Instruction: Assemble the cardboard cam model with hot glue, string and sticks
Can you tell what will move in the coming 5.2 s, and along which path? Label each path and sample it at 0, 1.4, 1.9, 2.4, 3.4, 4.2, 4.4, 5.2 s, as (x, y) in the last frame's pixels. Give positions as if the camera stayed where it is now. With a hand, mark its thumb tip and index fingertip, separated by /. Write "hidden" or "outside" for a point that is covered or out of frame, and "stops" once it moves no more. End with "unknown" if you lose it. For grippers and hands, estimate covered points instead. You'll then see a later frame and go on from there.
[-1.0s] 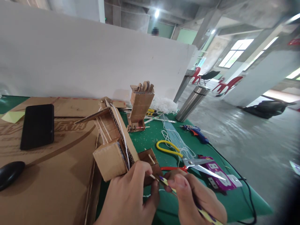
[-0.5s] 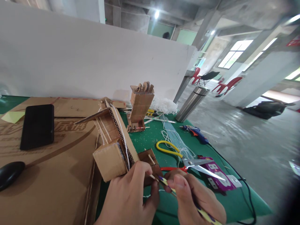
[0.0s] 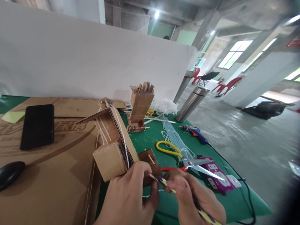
cardboard cam model with string: (120, 151) (117, 154) (116, 153) (119, 155) (122, 151) (118, 147) (117, 145) (123, 145)
yellow patterned pencil: (189, 201) (194, 185) (183, 197) (180, 195) stops
long wooden stick: (154, 178) (162, 210) (170, 211) (164, 196) (158, 178) stops
red and yellow scissors: (185, 164) (185, 164) (185, 164) (185, 164) (184, 168) (240, 148) (265, 152) (201, 182)
left hand: (146, 181)/(151, 178) (140, 193)/(144, 189) (142, 193)/(145, 189) (147, 194)/(145, 188) (147, 195)/(151, 180) (135, 185)/(138, 165) (127, 183)/(134, 163) (138, 179)/(140, 159)
right hand: (176, 175)/(168, 194) (184, 192)/(188, 199) (184, 203)/(180, 194) unknown

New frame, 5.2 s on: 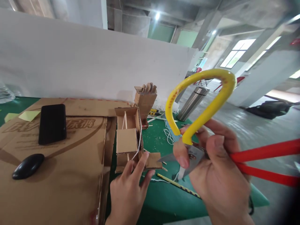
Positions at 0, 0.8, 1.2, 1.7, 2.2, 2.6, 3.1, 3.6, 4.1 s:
cardboard cam model with string: (129, 141) (120, 147) (122, 153) (119, 154) (115, 156) (117, 154) (125, 152) (125, 151) (125, 154)
red and yellow scissors: (197, 154) (207, 135) (198, 147) (158, 168) (156, 166) (159, 159) (183, 155) (204, 153) (200, 146)
left hand: (144, 171)/(146, 153) (137, 170)/(136, 152) (131, 187)/(136, 171) unknown
right hand: (216, 136)/(206, 124) (223, 115)/(223, 105) (184, 145)/(178, 143) (162, 178)/(146, 169) (156, 177)/(154, 183) (158, 166)/(151, 163) (178, 156)/(170, 152) (204, 149)/(197, 146) (205, 133)/(203, 126)

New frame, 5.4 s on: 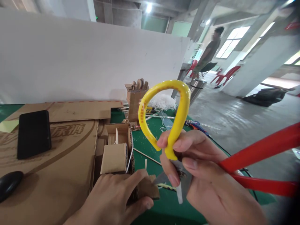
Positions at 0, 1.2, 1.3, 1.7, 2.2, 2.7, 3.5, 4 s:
red and yellow scissors: (183, 172) (182, 173) (182, 172) (182, 173) (181, 174) (181, 176) (175, 171) (171, 172)
left hand: (148, 200)/(148, 186) (148, 198)/(147, 187) (148, 197)/(148, 185) (147, 198)/(143, 184) (149, 197)/(143, 185) (147, 198)/(141, 190) (149, 199)/(143, 192) (148, 199)/(146, 186)
right hand: (178, 154)/(178, 152) (177, 156)/(178, 155) (178, 156)/(176, 155) (179, 158)/(176, 156) (181, 161)/(180, 162) (175, 160)/(171, 162) (168, 162)/(162, 162) (166, 165)/(161, 169)

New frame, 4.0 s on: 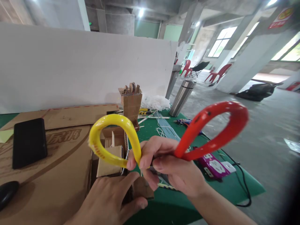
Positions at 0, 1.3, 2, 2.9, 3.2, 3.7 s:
red and yellow scissors: (155, 170) (155, 162) (145, 165) (152, 166) (155, 172) (158, 178)
left hand: (143, 200)/(141, 187) (143, 199)/(140, 185) (141, 197)/(138, 181) (143, 200)/(139, 181) (144, 201)/(139, 182) (142, 199)/(137, 184)
right hand: (152, 164)/(144, 168) (145, 138)/(140, 143) (127, 135)/(124, 147) (156, 169)/(143, 150) (159, 172)/(141, 177) (156, 176)/(129, 158)

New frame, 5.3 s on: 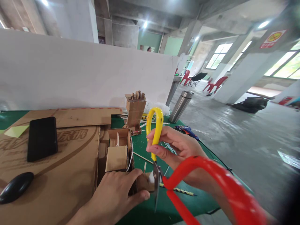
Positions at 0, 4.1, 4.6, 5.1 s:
red and yellow scissors: (157, 174) hidden hidden (159, 164)
left hand: (146, 192)/(142, 178) (144, 186)/(138, 174) (144, 184)/(137, 177) unknown

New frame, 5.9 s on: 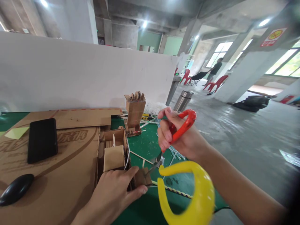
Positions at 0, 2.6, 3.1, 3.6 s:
red and yellow scissors: (159, 160) (164, 139) (168, 152) (167, 154)
right hand: (165, 108)/(159, 118) (150, 135)/(154, 139) (165, 157)/(149, 151) (156, 155)/(150, 151)

